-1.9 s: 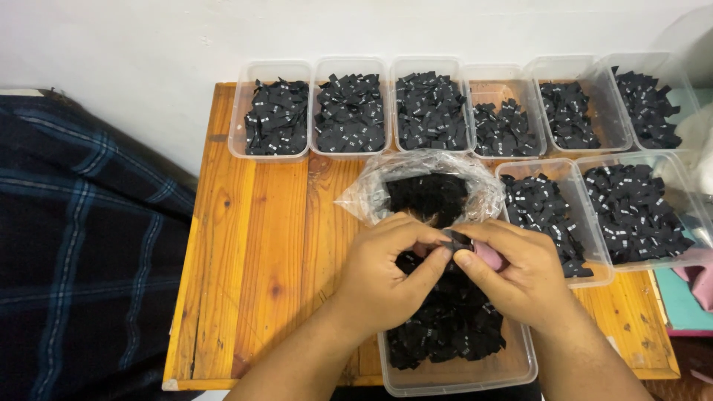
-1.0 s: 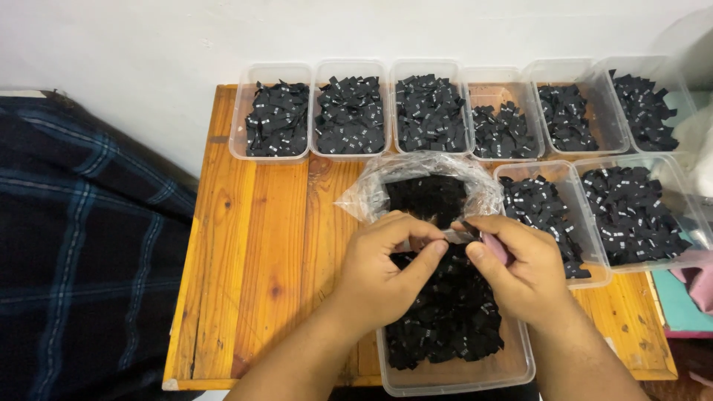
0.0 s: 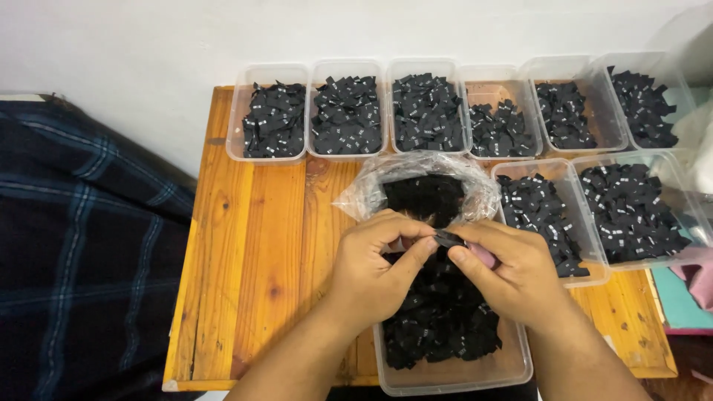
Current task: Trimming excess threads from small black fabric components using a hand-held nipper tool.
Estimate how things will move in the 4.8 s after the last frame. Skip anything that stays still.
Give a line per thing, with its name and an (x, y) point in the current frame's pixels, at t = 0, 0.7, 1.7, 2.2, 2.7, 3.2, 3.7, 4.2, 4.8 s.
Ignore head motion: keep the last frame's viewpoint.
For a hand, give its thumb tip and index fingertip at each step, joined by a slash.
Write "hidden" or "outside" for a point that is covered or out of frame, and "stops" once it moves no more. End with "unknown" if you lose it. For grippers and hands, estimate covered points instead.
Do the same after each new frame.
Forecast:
pink-handled thread nipper: (469, 248) (470, 250) (471, 248) (475, 247) (480, 241) (479, 244) (478, 248) (485, 247) (486, 253)
small black fabric piece: (437, 236) (438, 238) (439, 237) (440, 237) (434, 234) (432, 239) (440, 245) (442, 244) (449, 250)
left hand: (436, 238)/(437, 240) (439, 240)/(439, 245) (439, 239)/(440, 244) (438, 239)/(439, 240) (433, 235)/(435, 225) (427, 240)/(428, 228) (434, 247)/(432, 246) (435, 248)/(433, 243) (446, 255)/(448, 247)
right hand: (451, 248)/(446, 238) (450, 248)/(443, 241) (451, 247)/(444, 238) (457, 244)/(449, 238) (466, 244)/(461, 229) (449, 251)/(454, 230) (454, 252)/(452, 232) (459, 247)/(456, 232) (457, 253)/(456, 244)

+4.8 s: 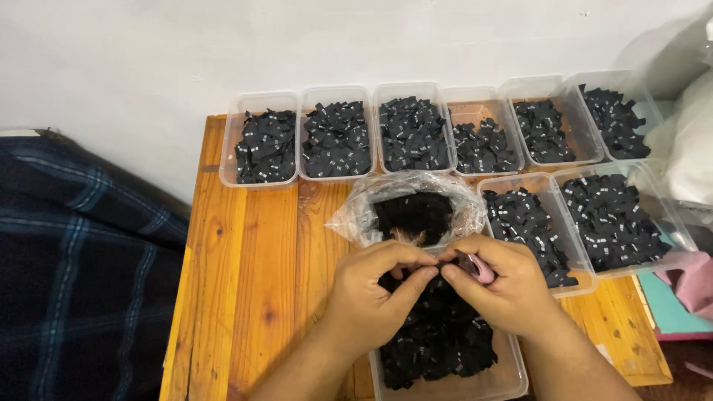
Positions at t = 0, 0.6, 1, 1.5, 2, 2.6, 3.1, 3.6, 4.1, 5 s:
pink-handled thread nipper: (475, 266) (479, 268) (478, 268) (475, 267) (462, 259) (458, 264) (459, 267) stops
small black fabric piece: (439, 265) (440, 265) (439, 265) (437, 262) (418, 248) (423, 255) (426, 259) stops
left hand: (436, 271)/(437, 263) (438, 270)/(439, 264) (437, 268)/(439, 265) (432, 266)/(434, 263) (415, 252)/(417, 251) (418, 257)/(422, 258) (422, 260)/(424, 261) stops

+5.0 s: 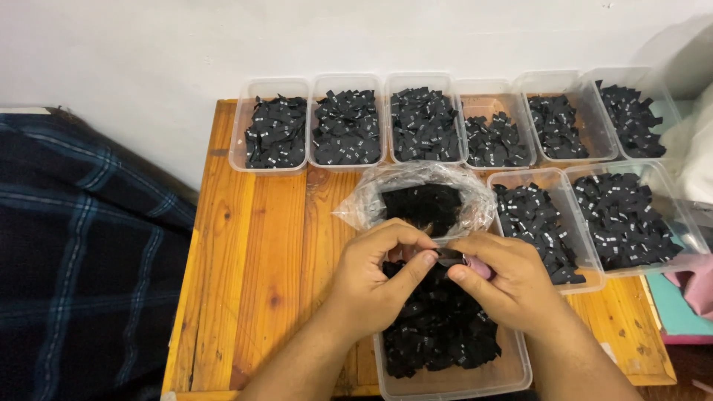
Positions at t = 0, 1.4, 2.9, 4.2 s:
left hand: (432, 254)/(436, 254) (433, 257)/(435, 256) (441, 266)/(436, 272) (426, 247)/(433, 246)

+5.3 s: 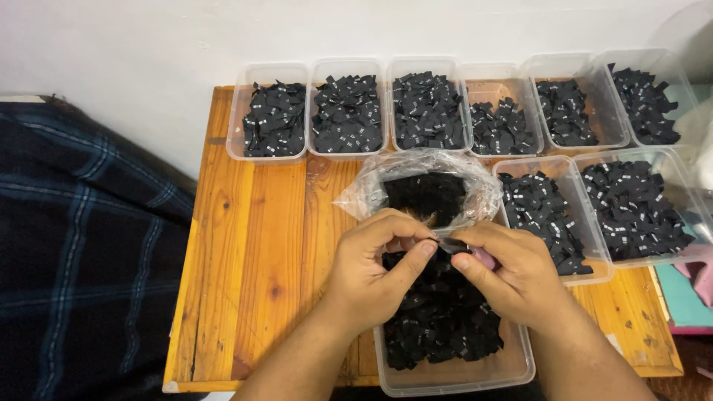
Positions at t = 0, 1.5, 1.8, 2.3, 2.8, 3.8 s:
left hand: (430, 243)/(433, 245) (434, 248)/(438, 248) (435, 249)/(440, 250) (441, 258)/(444, 256) stops

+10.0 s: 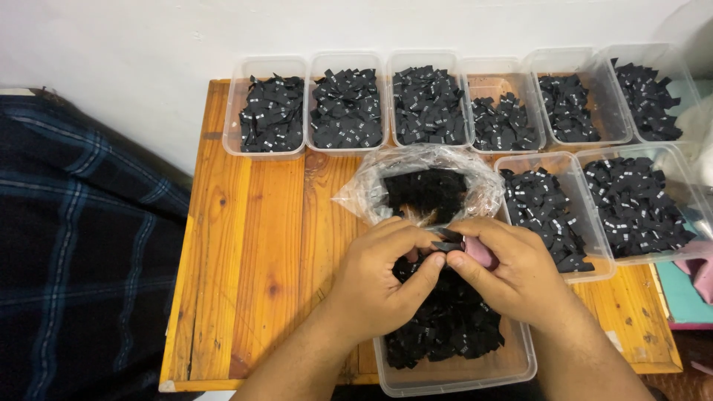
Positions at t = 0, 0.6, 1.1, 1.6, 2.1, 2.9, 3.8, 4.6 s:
pink-handled thread nipper: (468, 245) (468, 246) (469, 245) (472, 245) (472, 255) (485, 257) (489, 258) (494, 259)
small black fabric piece: (442, 247) (442, 248) (441, 248) (445, 249) (452, 256) stops
right hand: (451, 255)/(446, 232) (451, 255)/(446, 232) (452, 255)/(447, 233) (461, 253)/(452, 232) (464, 261)/(446, 244) (451, 265)/(454, 244) (457, 262)/(459, 246) (461, 257)/(466, 251)

